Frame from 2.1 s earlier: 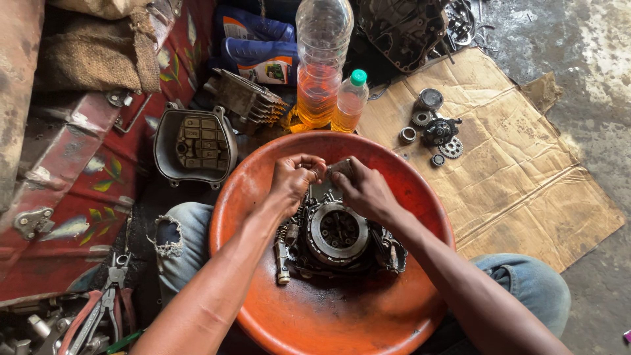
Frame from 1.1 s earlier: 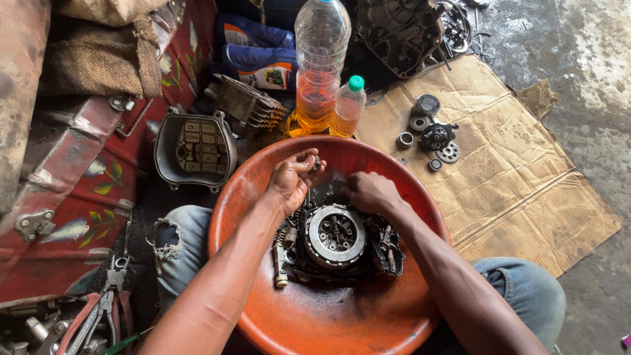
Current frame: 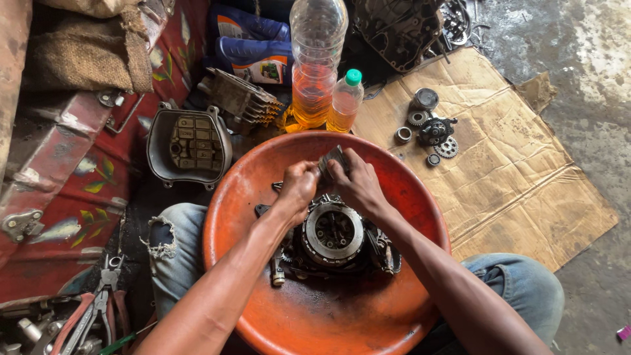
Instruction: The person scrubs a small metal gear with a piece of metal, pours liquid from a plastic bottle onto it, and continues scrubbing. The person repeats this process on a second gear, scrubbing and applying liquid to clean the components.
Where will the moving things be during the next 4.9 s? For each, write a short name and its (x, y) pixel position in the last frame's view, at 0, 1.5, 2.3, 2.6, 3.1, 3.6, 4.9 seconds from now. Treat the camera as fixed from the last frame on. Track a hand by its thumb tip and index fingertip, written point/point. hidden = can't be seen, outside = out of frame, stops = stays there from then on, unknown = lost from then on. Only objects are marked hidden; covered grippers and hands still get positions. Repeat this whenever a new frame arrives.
left hand: (322, 167)/(328, 170) (309, 156)/(312, 156) (318, 163)/(328, 159) (312, 156)/(319, 160) (309, 160)/(317, 155) (317, 167)/(327, 156) (306, 165)/(311, 159)
right hand: (332, 160)/(339, 163) (341, 165)/(350, 167) (330, 159)/(333, 163) (336, 168)/(347, 171) (338, 178)/(344, 174) (324, 167)/(327, 169) (338, 174)/(342, 167)

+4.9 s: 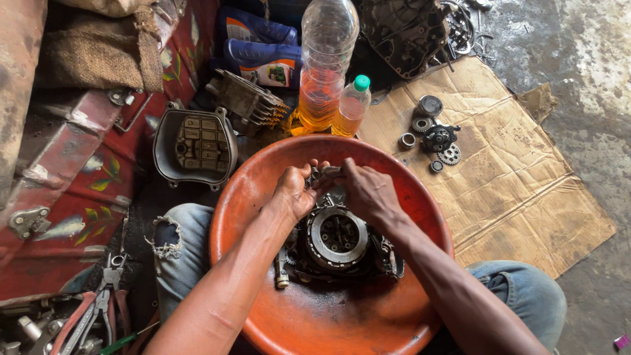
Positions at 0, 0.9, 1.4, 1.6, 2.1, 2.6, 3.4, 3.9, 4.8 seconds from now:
small grey metal scrubbing piece: (332, 172) (345, 190) (348, 181) (349, 165) (329, 165) (345, 170) (338, 158) (338, 159) (350, 183)
small dark ridged metal gear: (314, 176) (318, 177) (316, 176) (317, 180) (314, 179) (311, 178) (326, 187) (332, 188) hidden
left hand: (309, 170)/(314, 164) (318, 163)/(321, 165) (312, 166)/(322, 167) (318, 167)/(323, 167) (339, 172)/(348, 178) (315, 168)/(321, 167) (330, 176)/(338, 172) (338, 171)/(344, 175) (297, 211)/(297, 205)
right hand: (342, 180)/(347, 173) (347, 201)/(347, 184) (345, 192)/(340, 185) (338, 183)/(338, 168) (322, 170)/(313, 167) (347, 181)/(338, 173) (328, 171)/(329, 156) (327, 172)/(328, 154) (344, 193)/(343, 182)

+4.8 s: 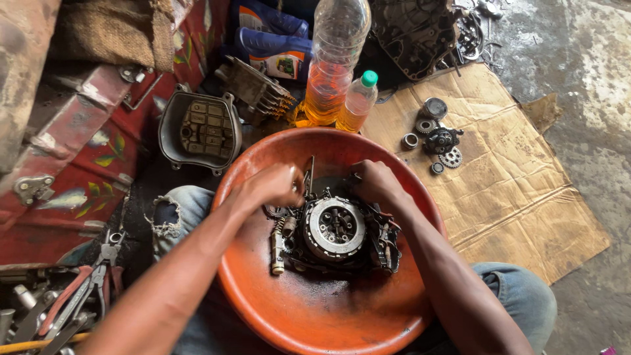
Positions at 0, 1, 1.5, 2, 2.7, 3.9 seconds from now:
small grey metal scrubbing piece: (353, 177) (356, 165) (344, 156) (346, 162) (350, 166) (341, 160)
left hand: (299, 201)/(299, 195) (308, 172)/(309, 170) (333, 167)/(335, 165) (328, 165)/(334, 163) (325, 157)/(328, 158) (325, 171)/(331, 166)
right hand: (346, 186)/(345, 176) (351, 174)/(351, 168) (342, 156)/(355, 154) (338, 164)/(344, 167) (350, 166)/(362, 164) (339, 162)/(343, 154)

